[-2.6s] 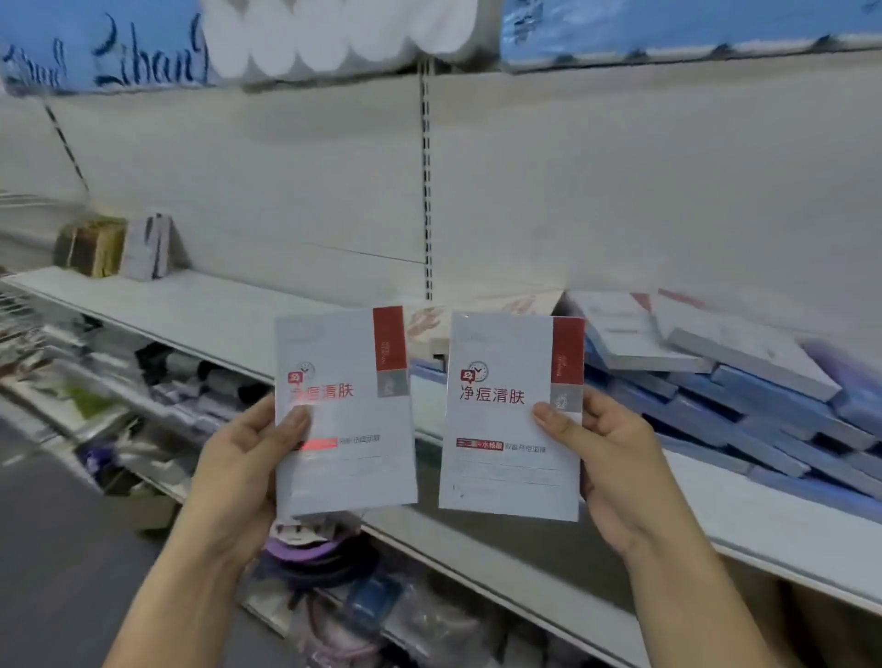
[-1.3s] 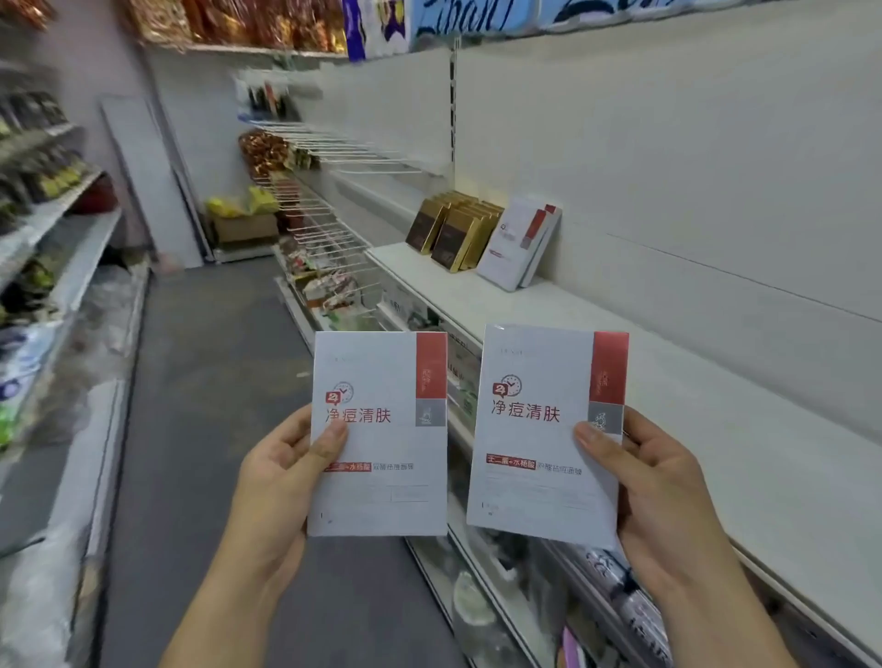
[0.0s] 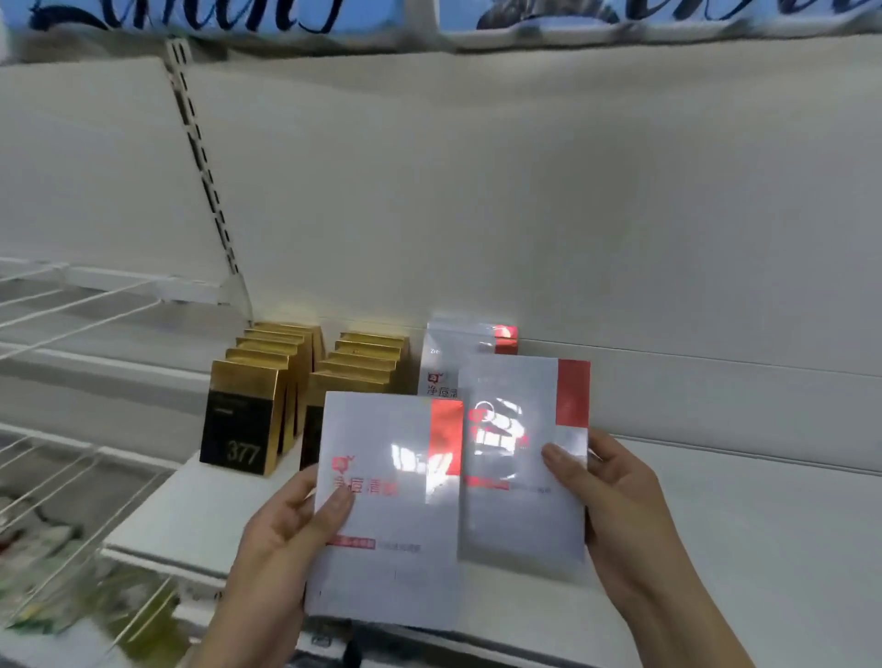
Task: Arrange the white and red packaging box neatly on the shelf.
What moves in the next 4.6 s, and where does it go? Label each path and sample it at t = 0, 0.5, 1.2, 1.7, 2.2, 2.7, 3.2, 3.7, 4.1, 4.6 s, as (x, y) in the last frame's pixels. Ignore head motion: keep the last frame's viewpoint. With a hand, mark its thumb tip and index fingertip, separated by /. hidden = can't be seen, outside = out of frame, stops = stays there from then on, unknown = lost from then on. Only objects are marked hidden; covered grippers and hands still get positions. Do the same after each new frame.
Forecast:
white and red box: (525, 459) (478, 403) (449, 353) (449, 353) (449, 353) hidden hidden hidden hidden hidden
white and red box: (387, 508) (359, 503) (418, 482) (462, 434) stops
left hand: (347, 496)/(350, 465) (308, 492)/(327, 454) (372, 476)/(382, 443) (348, 485)/(346, 442) (369, 483)/(379, 440) outside unknown
right hand: (547, 457)/(542, 429) (485, 430)/(502, 403) (448, 493)/(457, 450) (485, 437)/(490, 412) (512, 435)/(537, 414) outside unknown

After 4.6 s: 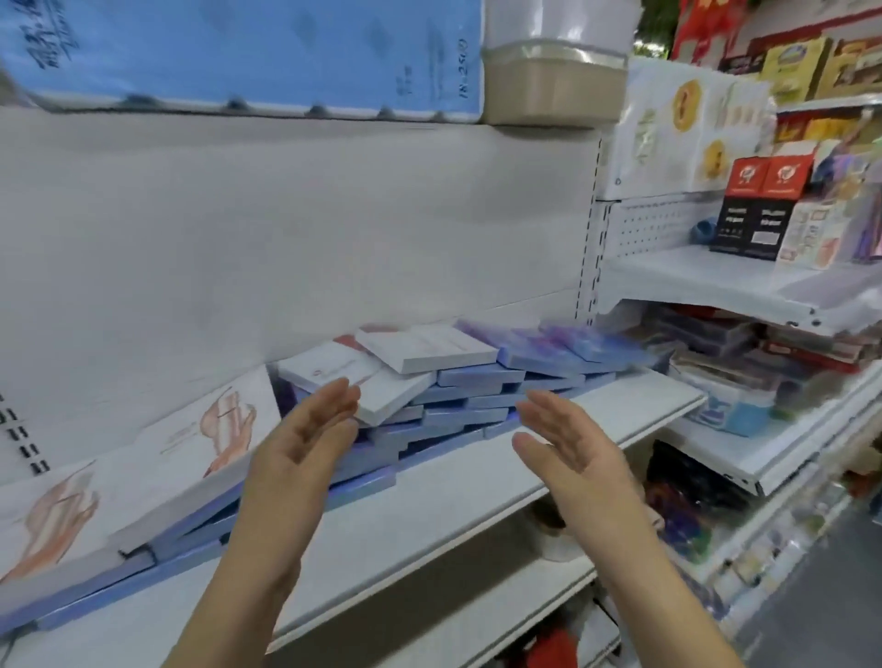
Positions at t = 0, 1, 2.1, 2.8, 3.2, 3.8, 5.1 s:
white and red box: (425, 346) (436, 350) (287, 326) hidden hidden hidden hidden
white and red box: (354, 376) (363, 382) (36, 443) hidden hidden hidden hidden
left hand: (348, 418)/(353, 382) (360, 372)/(325, 380) outside unknown
right hand: (513, 436)/(522, 396) (407, 343)/(424, 341) (316, 319)/(296, 295) unknown

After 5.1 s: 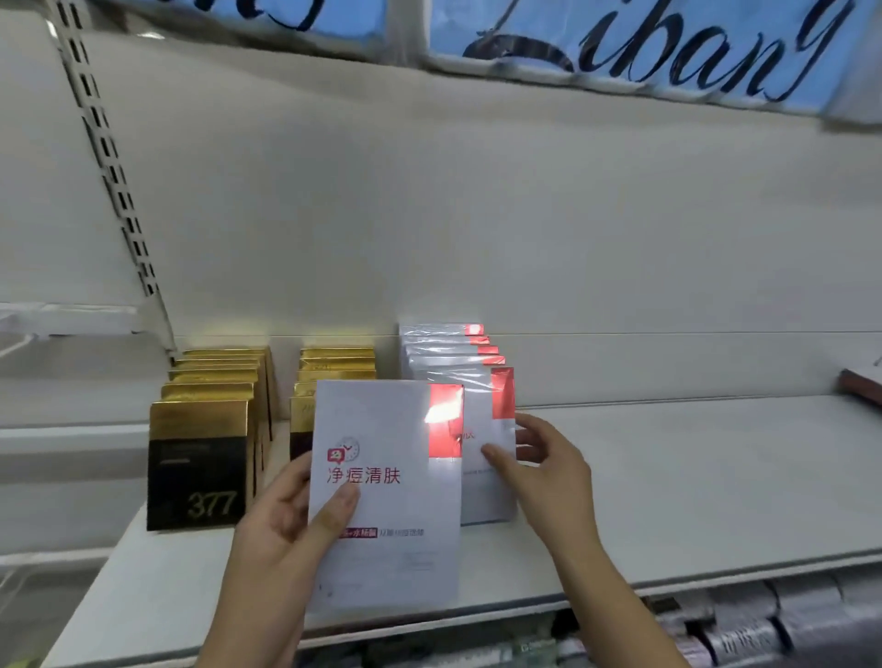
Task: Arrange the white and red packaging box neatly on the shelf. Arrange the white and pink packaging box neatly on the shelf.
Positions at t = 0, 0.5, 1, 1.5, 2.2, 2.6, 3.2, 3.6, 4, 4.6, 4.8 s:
white and red box: (477, 446) (466, 376) (466, 376) (466, 376) hidden hidden hidden hidden hidden hidden hidden
white and red box: (386, 494) (471, 491) (484, 466) (471, 431) stops
left hand: (354, 498)/(345, 455) (441, 498)/(418, 450) (440, 502)/(394, 441) (446, 476)/(417, 425) outside outside outside outside outside/(876, 375) outside outside/(872, 373)
right hand: (490, 446)/(504, 416) (497, 495)/(496, 464) (504, 463)/(516, 435) (505, 454)/(531, 421) outside outside outside outside outside outside outside

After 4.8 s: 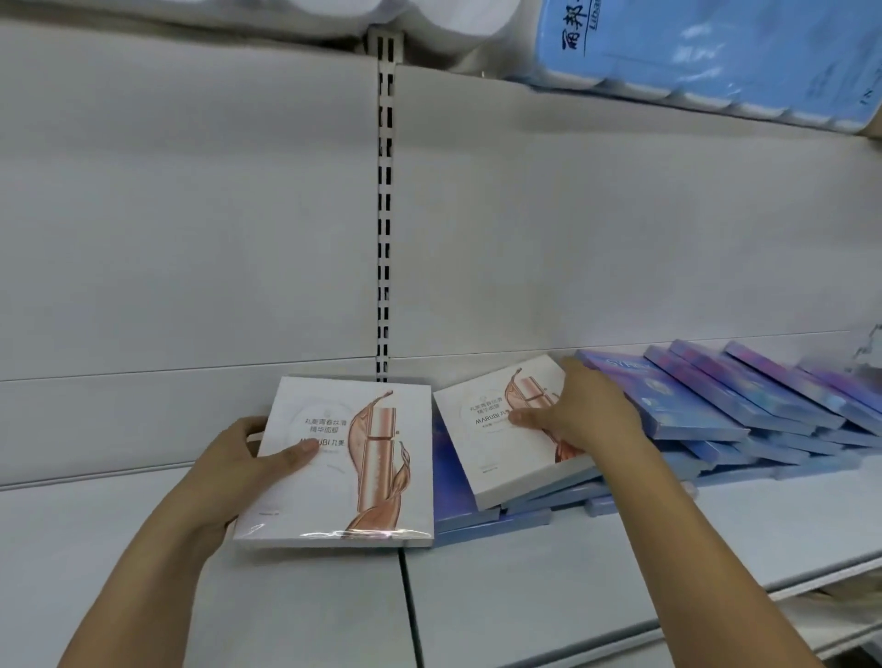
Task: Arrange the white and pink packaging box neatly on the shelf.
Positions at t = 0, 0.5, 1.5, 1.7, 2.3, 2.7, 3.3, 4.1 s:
white and pink box: (514, 428) (523, 438) outside hidden hidden hidden hidden hidden
white and pink box: (340, 460) (322, 439) outside hidden outside outside hidden outside
left hand: (320, 444)/(297, 425) (283, 433)/(246, 384) unknown
right hand: (505, 410)/(549, 366) (538, 415)/(553, 381) outside outside outside outside outside outside

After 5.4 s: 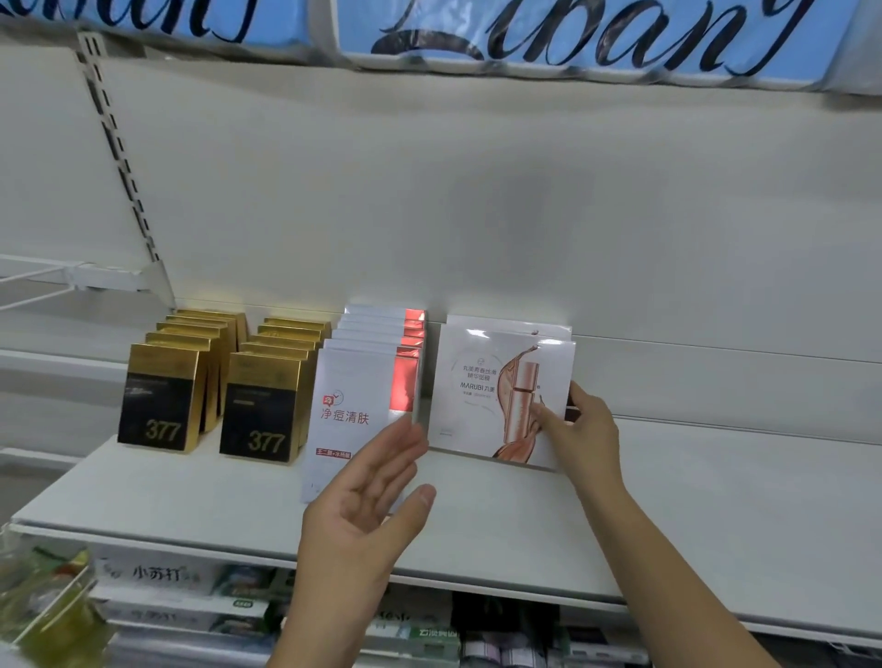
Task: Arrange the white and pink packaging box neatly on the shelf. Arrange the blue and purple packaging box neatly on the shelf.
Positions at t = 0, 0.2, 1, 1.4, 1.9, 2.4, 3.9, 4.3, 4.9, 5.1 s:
left hand: (430, 503)/(412, 426) (422, 507)/(404, 428) (551, 503)/(551, 434) outside outside outside outside outside outside outside
right hand: (536, 405)/(543, 384) (541, 405)/(547, 384) (642, 479)/(672, 424) outside unknown

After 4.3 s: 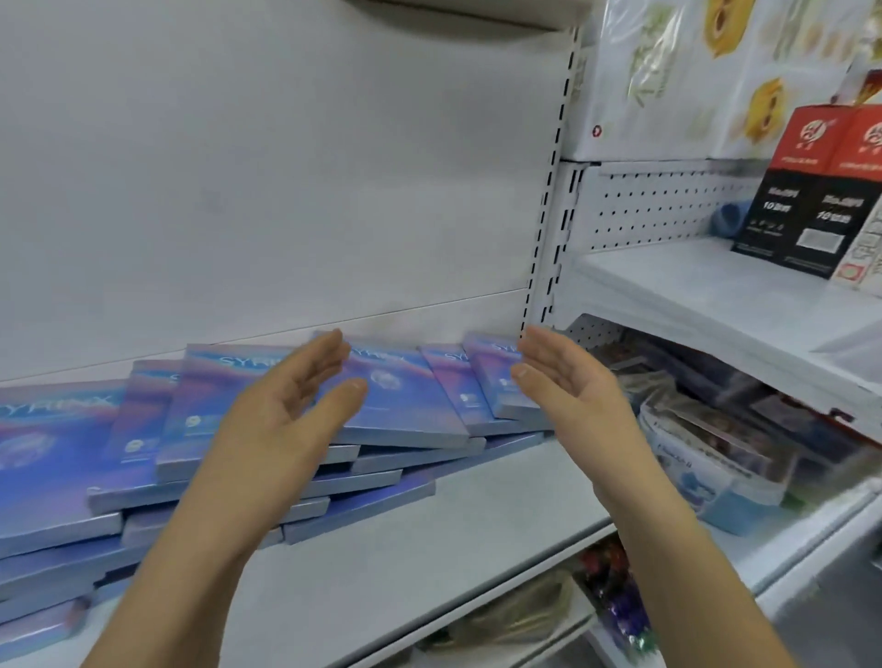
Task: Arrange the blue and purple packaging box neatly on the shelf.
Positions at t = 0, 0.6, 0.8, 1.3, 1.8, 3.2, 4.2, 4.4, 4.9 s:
blue and purple SYRINX box: (507, 373) (528, 383) (524, 366) (503, 335) (133, 492) hidden hidden hidden hidden
blue and purple SYRINX box: (393, 393) (377, 396) (379, 391) (326, 377) outside hidden hidden hidden hidden
left hand: (355, 383)/(343, 328) (407, 381)/(312, 382) (401, 383)/(320, 370) (302, 371)/(279, 338) outside unknown
right hand: (513, 370)/(522, 327) (537, 373)/(541, 369) (532, 364)/(543, 340) (542, 335)/(527, 309) (196, 488)/(199, 416) unknown

